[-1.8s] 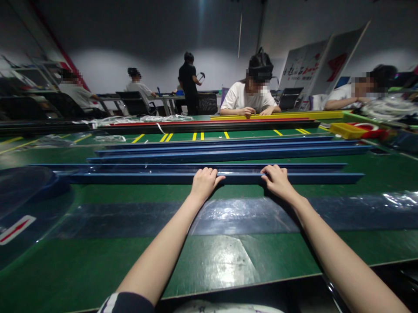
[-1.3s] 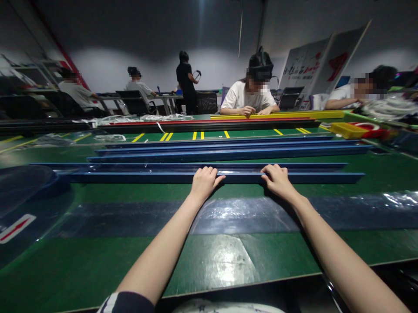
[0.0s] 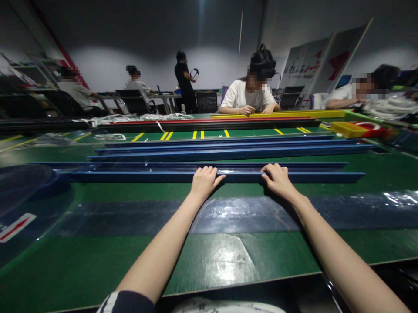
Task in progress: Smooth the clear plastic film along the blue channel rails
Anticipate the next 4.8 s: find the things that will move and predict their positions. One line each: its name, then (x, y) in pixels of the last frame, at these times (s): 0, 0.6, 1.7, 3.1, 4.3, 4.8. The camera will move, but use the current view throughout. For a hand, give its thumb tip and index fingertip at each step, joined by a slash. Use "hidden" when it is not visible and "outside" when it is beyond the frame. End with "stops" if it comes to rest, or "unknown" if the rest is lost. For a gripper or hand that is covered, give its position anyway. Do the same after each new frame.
blue channel rail lined with clear film: (205, 174) (205, 175) (209, 174) (223, 175) (233, 174) (233, 174)
right hand: (263, 175)/(261, 175) (261, 176)/(261, 175) (231, 174)/(233, 175) (251, 167)/(254, 176) (268, 163)/(268, 174) (243, 170)/(245, 173)

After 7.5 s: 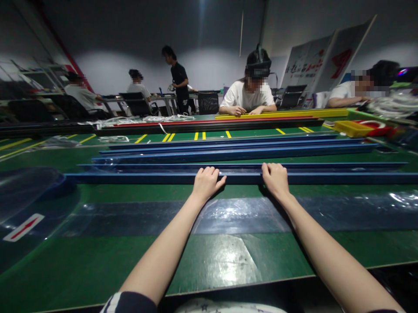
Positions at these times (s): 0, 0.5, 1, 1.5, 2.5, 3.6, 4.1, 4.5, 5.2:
right hand: (264, 165)/(263, 174) (263, 165)/(264, 174) (263, 165)/(263, 174) (263, 165)/(263, 174) (263, 165)/(263, 174) (263, 166)/(264, 174) (263, 166)/(264, 173) (245, 171)/(246, 174) (239, 170)/(242, 177)

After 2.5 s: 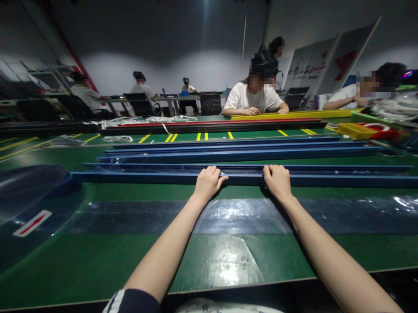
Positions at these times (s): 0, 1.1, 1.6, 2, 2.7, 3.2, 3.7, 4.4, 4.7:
blue channel rail lined with clear film: (246, 176) (247, 176) (246, 176) (247, 175) (247, 176) (249, 176) (254, 176) stops
left hand: (227, 177)/(219, 177) (228, 177)/(219, 177) (228, 177)/(219, 178) (228, 178)/(220, 177) (228, 178)/(220, 176) (229, 179)/(221, 176) (229, 179)/(219, 178) (199, 161)/(196, 160) (159, 162)/(156, 158)
right hand: (265, 167)/(265, 175) (266, 167)/(266, 175) (265, 167)/(266, 174) (247, 172)/(248, 175) (241, 171)/(244, 178) (252, 166)/(253, 177) (269, 164)/(265, 176) stops

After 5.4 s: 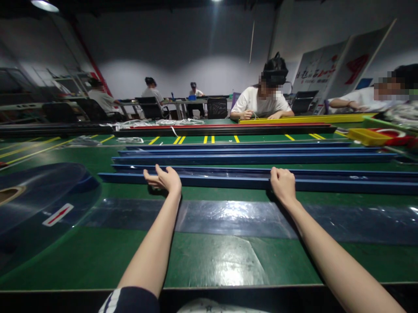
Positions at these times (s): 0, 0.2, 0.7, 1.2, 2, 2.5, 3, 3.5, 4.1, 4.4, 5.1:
left hand: (168, 168)/(163, 164) (185, 165)/(189, 164) (230, 182)/(227, 178) (230, 182)/(223, 180) (229, 181)/(222, 182) (229, 181)/(222, 182) (229, 181)/(222, 182) (229, 181)/(222, 182) (230, 182)/(223, 182) (230, 182)/(223, 181) (230, 182)/(224, 179)

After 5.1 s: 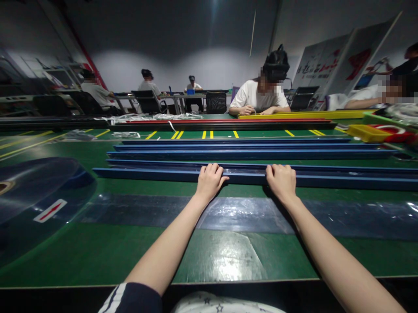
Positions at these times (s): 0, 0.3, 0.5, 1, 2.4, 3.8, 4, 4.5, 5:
left hand: (229, 177)/(223, 174) (229, 178)/(222, 174) (229, 177)/(222, 175) (228, 177)/(221, 175) (228, 178)/(220, 175) (224, 178)/(221, 175) (221, 177)/(220, 176) stops
right hand: (269, 167)/(270, 175) (268, 167)/(268, 172) (264, 168)/(265, 173) (262, 168)/(263, 174) (250, 169)/(250, 174) (247, 177)/(254, 178) (253, 177)/(260, 178) stops

